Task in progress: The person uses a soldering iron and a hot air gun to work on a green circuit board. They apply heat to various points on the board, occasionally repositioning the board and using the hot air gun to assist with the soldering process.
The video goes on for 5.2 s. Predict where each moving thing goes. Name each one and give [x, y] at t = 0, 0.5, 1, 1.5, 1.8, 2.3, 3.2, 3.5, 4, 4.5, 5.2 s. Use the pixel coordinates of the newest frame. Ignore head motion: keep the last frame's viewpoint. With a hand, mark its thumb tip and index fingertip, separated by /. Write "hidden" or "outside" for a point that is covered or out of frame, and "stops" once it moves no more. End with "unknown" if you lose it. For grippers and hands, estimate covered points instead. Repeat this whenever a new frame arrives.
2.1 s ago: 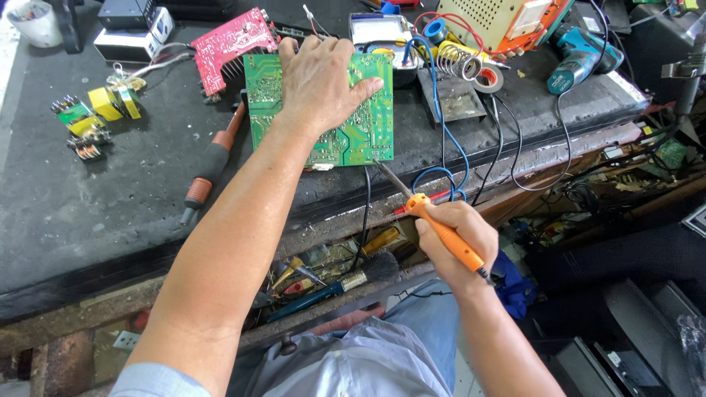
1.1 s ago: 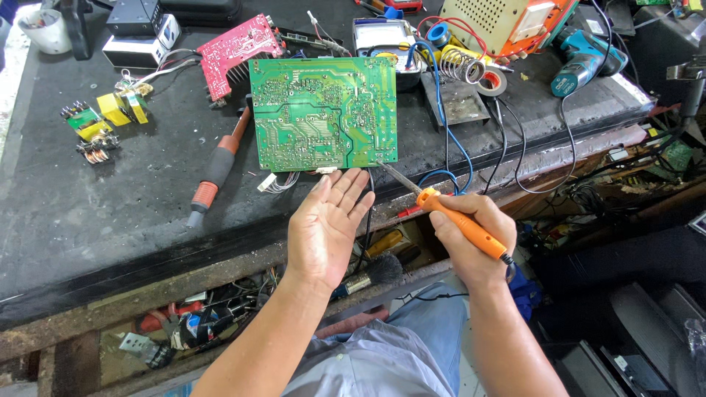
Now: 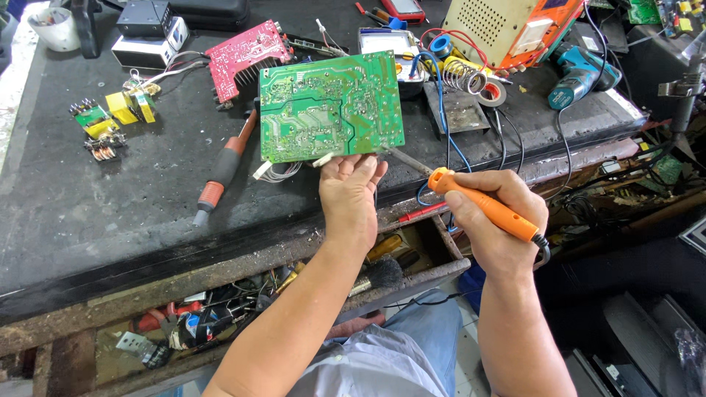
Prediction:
green circuit board: [331, 107] [327, 100] [325, 90] [337, 77] [355, 81] [338, 78] stops
orange soldering iron: [461, 191] [456, 179] [458, 177] [464, 189] [450, 199] [440, 199] [441, 195] [438, 195] [431, 200] [422, 203] [421, 203]
left hand: [375, 157]/[353, 150] [374, 136]/[349, 134] [364, 144]/[345, 128] [361, 155]/[358, 132] [369, 156]/[364, 140] [355, 155]/[351, 155] stops
right hand: [449, 193]/[462, 172] [445, 181]/[459, 159] [448, 180]/[459, 160] [455, 187]/[464, 172] [450, 199]/[453, 189] [439, 199]/[443, 189] [442, 197]/[448, 187] [439, 195]/[443, 186] [431, 202]/[436, 194] [425, 206]/[429, 197] [419, 208]/[426, 198]

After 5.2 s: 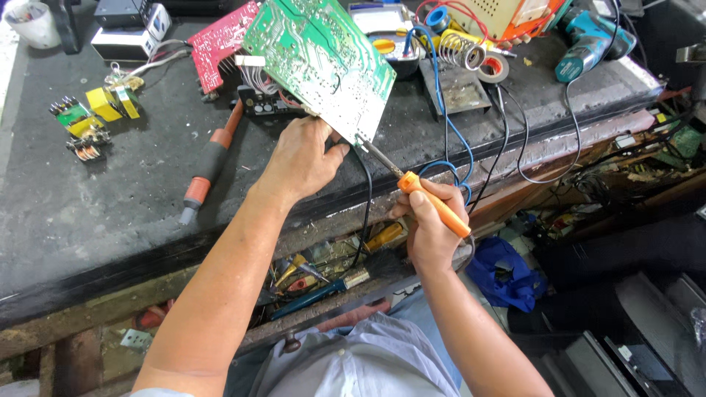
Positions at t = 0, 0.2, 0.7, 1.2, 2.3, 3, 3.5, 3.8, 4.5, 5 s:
green circuit board: [321, 58] [322, 59] [323, 59] [326, 62] [313, 66] [309, 66] [309, 66] [311, 65] [311, 64] [317, 61]
orange soldering iron: [417, 189] [415, 190] [419, 191] [426, 190] [418, 182] [435, 174] [433, 175] [429, 176] [419, 186] [417, 191]
right hand: [415, 195]/[423, 184] [407, 198]/[422, 184] [409, 197]/[426, 182] [418, 193]/[432, 179] [406, 186]/[421, 169] [424, 171]/[436, 162] [426, 172]/[436, 165] [423, 172]/[433, 165] [411, 184]/[423, 174] [410, 193]/[423, 181]

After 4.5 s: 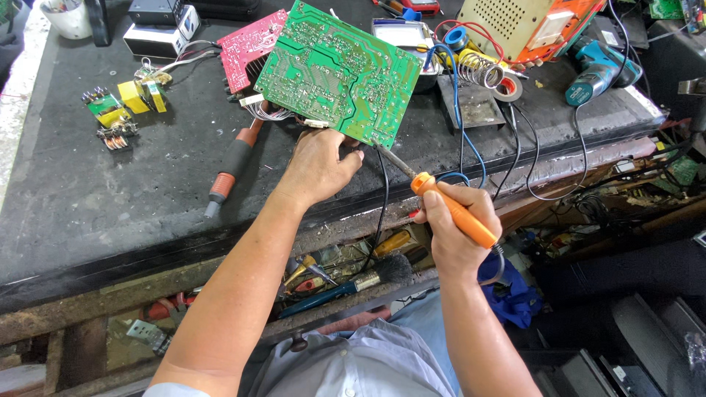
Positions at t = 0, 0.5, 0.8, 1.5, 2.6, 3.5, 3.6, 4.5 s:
green circuit board: [339, 74] [350, 71] [353, 72] [355, 70] [352, 70] [360, 68] stops
orange soldering iron: [437, 195] [433, 200] [431, 201] [423, 201] [429, 198] [448, 188] [452, 187] [445, 188]
right hand: [429, 193]/[441, 184] [426, 201]/[439, 191] [425, 200]/[438, 191] [412, 207]/[428, 195] [417, 203]/[423, 189] [430, 189]/[442, 176] [437, 188]/[448, 174] [428, 189]/[439, 175]

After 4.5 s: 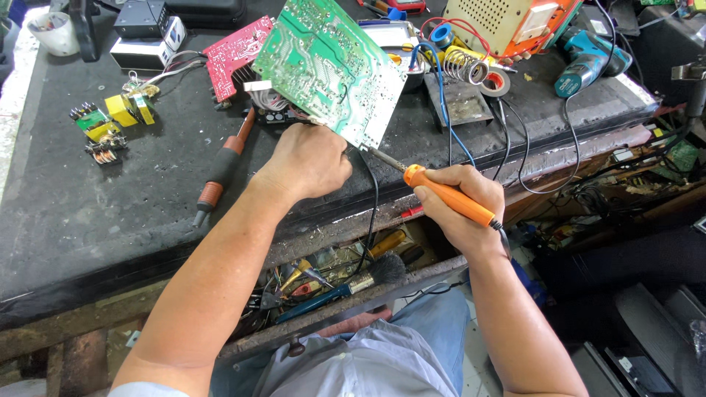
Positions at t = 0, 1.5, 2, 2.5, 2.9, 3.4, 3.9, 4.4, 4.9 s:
green circuit board: [330, 68] [309, 99] [309, 99] [309, 99] [309, 99] [287, 109] [297, 101] [336, 98] [325, 98]
orange soldering iron: [432, 186] [425, 191] [442, 200] [517, 225] [443, 193] [438, 186] [393, 140] [407, 154] [397, 146]
left hand: [342, 156]/[333, 157] [285, 164]/[283, 172] [191, 129]/[186, 138] [249, 84]/[260, 92] [320, 188]/[323, 173] [314, 178]/[238, 106] [300, 153]/[236, 71] [319, 125]/[287, 62] [360, 173]/[351, 173]
right hand: [415, 188]/[425, 173] [412, 191]/[420, 174] [433, 204]/[442, 193] [508, 229]/[527, 218] [435, 193]/[449, 174] [433, 187]/[441, 172] [370, 166]/[384, 134] [380, 179]/[394, 158] [367, 170]/[384, 149]

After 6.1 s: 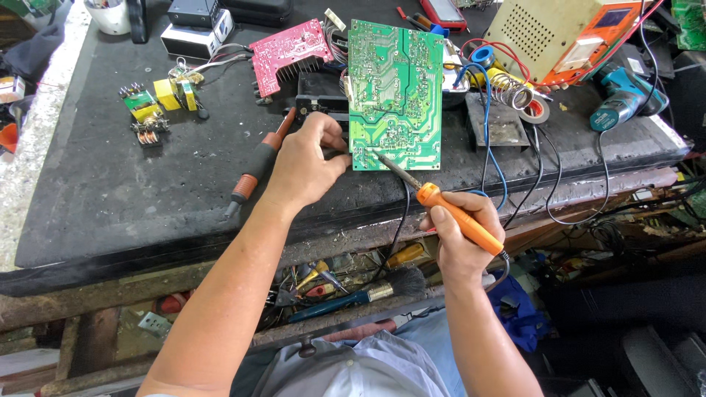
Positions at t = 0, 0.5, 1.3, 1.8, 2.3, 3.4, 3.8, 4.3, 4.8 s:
orange soldering iron: [439, 204] [435, 199] [432, 196] [427, 198] [429, 186] [440, 187] stops
left hand: [348, 163]/[341, 139] [346, 154]/[345, 108] [353, 171]/[354, 110] [353, 170]/[357, 119] [353, 170]/[358, 120] [344, 170]/[350, 99] [347, 164]/[349, 135] [352, 158]/[351, 155] [352, 158]/[347, 160]
right hand: [437, 207]/[447, 197] [436, 198]/[443, 190] [438, 196]/[439, 189] [430, 204]/[434, 194] [436, 193]/[437, 182] [432, 199]/[442, 174] [429, 201]/[440, 177] stops

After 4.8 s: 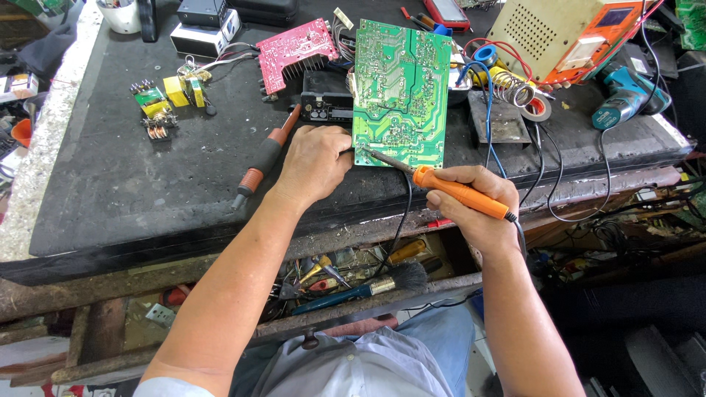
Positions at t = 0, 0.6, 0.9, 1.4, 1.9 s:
left hand: [355, 155]/[349, 157] [344, 159]/[347, 150] [340, 154]/[349, 112] [349, 170]/[355, 108] [349, 166]/[358, 111]

